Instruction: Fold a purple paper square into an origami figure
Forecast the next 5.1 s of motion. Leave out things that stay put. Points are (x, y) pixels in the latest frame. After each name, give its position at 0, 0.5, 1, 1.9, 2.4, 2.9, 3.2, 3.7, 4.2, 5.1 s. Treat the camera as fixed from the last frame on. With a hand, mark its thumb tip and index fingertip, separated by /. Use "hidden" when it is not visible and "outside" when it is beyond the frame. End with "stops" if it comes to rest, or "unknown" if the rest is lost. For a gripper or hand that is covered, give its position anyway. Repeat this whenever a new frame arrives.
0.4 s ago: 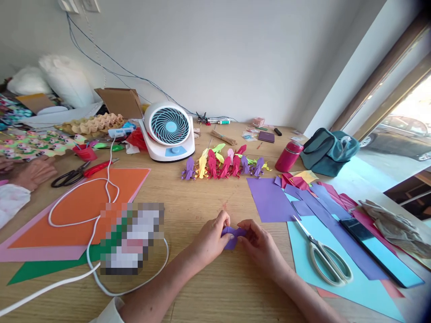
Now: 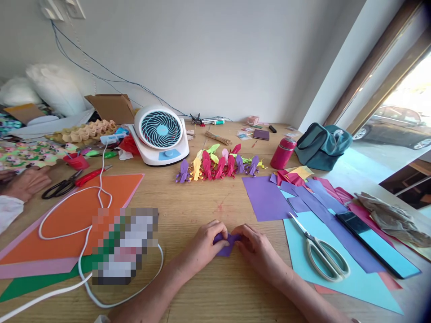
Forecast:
folded purple origami paper: (226, 243) (226, 244) (228, 248) (230, 246) (230, 244) (228, 242) (230, 244) (232, 242) (232, 244) (236, 246)
left hand: (225, 242)/(226, 242) (223, 247)/(229, 243) (222, 249)/(230, 245) (230, 250)/(230, 247) (230, 252)/(233, 254) (229, 259)/(236, 250) (230, 249)/(233, 252) (232, 247)/(233, 251) (233, 246)/(230, 250) (231, 246)/(230, 249)
right hand: (242, 244)/(232, 240) (241, 245)/(231, 241) (240, 244)/(229, 240) (242, 246)/(239, 243) (244, 246)/(238, 251) (246, 252)/(241, 258) (244, 252)/(241, 258) (243, 246)/(240, 253) (242, 245)/(243, 250) (252, 252)/(245, 250)

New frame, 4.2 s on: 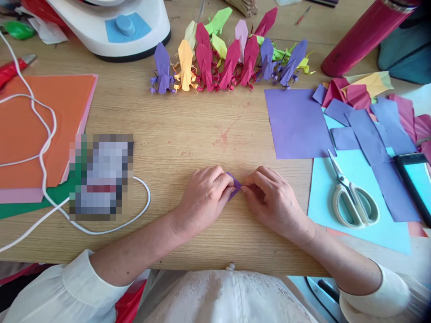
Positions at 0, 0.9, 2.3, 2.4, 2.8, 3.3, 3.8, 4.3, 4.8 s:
left hand: (235, 187)/(231, 190) (233, 186)/(230, 189) (230, 185)/(233, 185) (226, 186)/(233, 185) (228, 186)/(232, 185) (227, 185)/(232, 184) (224, 185)/(233, 183) (233, 186)/(233, 189) (234, 188)/(238, 189)
right hand: (247, 187)/(248, 193) (260, 196)/(250, 194) (253, 202)/(243, 193) (253, 201)/(243, 192) (251, 203)/(238, 191) (254, 205)/(242, 193) (258, 203)/(248, 196) (250, 189)/(243, 189) (252, 186)/(248, 188)

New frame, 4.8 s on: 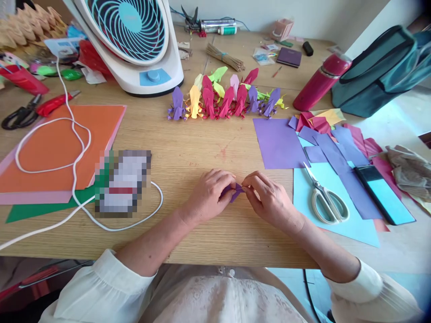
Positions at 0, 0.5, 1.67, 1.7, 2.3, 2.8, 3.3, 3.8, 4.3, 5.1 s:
folded purple origami paper: (234, 191) (227, 193) (227, 180) (227, 180) (232, 182) (229, 187) (228, 188) (228, 187) (231, 181) (232, 174)
left hand: (233, 190)/(235, 191) (232, 189)/(232, 177) (229, 176)/(223, 165) (230, 176)/(224, 165) (238, 172)/(226, 180) (234, 172)/(225, 180) (232, 169)/(223, 180) (230, 165)/(223, 178) (235, 172)/(221, 180) (234, 172)/(220, 171)
right hand: (246, 187)/(244, 190) (236, 175)/(235, 171) (224, 181)/(232, 190) (224, 181)/(233, 190) (228, 180)/(236, 188) (226, 183)/(232, 192) (225, 184)/(232, 193) (225, 186)/(231, 193) (227, 182)/(231, 189) (226, 183)/(229, 196)

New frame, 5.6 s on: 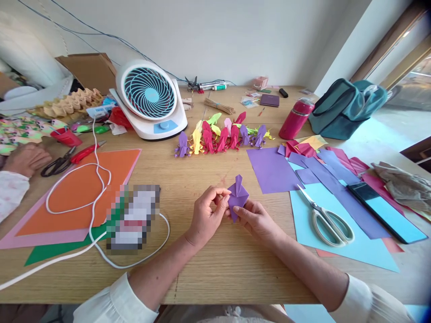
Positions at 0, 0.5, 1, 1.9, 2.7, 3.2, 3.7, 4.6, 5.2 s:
folded purple origami paper: (237, 196) (237, 192) (228, 193) (230, 207) (233, 223) (234, 227) stops
left hand: (226, 197)/(231, 195) (235, 204)/(239, 195) (233, 203)/(232, 202) (236, 203)/(231, 204) (230, 200)/(233, 203) (227, 202)/(228, 206) (228, 200)/(226, 207) (227, 201)/(227, 205) (228, 204)/(228, 208)
right hand: (233, 207)/(227, 208) (231, 208)/(224, 197) (232, 214)/(235, 186) (235, 203)/(236, 201) (231, 210)/(232, 212) (231, 210)/(230, 214) (231, 210)/(230, 213) stops

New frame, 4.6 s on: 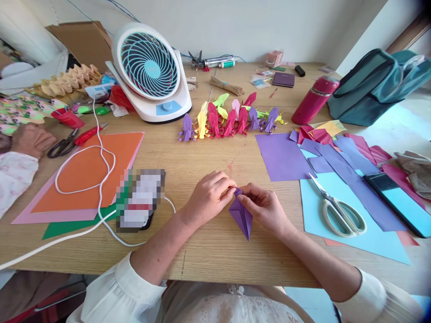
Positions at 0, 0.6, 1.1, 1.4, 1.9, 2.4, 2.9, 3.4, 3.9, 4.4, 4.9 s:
folded purple origami paper: (241, 213) (241, 213) (247, 201) (245, 197) (243, 196) (242, 204) (240, 200) (243, 206) (243, 207) (246, 209) (247, 209)
left hand: (234, 187)/(234, 191) (235, 190)/(235, 194) (232, 189)/(247, 178) (248, 201)/(244, 193) (247, 201)/(245, 199) (246, 204)/(244, 197) (245, 202)/(252, 188) (243, 188)/(244, 193) (247, 190)/(242, 196) (245, 191)/(243, 196) (241, 188)/(239, 195)
right hand: (238, 196)/(234, 198) (238, 196)/(234, 197) (248, 187)/(244, 190) (249, 185)/(249, 187) (250, 186)/(249, 186) (246, 191)/(245, 190) (250, 189)/(250, 191) (247, 193)/(247, 195) stops

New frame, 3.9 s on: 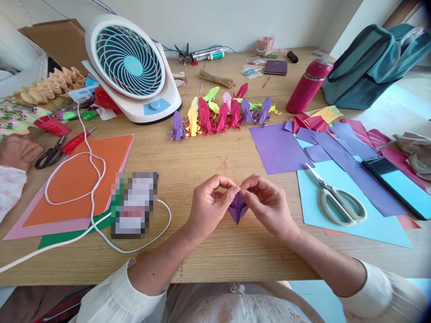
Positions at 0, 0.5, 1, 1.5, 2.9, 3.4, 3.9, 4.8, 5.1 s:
folded purple origami paper: (238, 205) (241, 206) (242, 206) (242, 206) (229, 191) (227, 190) (237, 171) (229, 176) (236, 171)
left hand: (240, 187)/(236, 194) (238, 188)/(237, 193) (235, 186)/(234, 192) (234, 179)/(237, 190) (220, 170)/(216, 178) (218, 170)/(217, 178) (235, 182)/(238, 177) (230, 177)/(226, 182) (236, 173)/(231, 174)
right hand: (240, 191)/(241, 194) (241, 189)/(243, 194) (239, 189)/(240, 193) (241, 184)/(242, 189) (230, 196)/(225, 200) (228, 196)/(225, 203) (253, 179)/(241, 162) (236, 184)/(239, 186) (239, 181)/(243, 185)

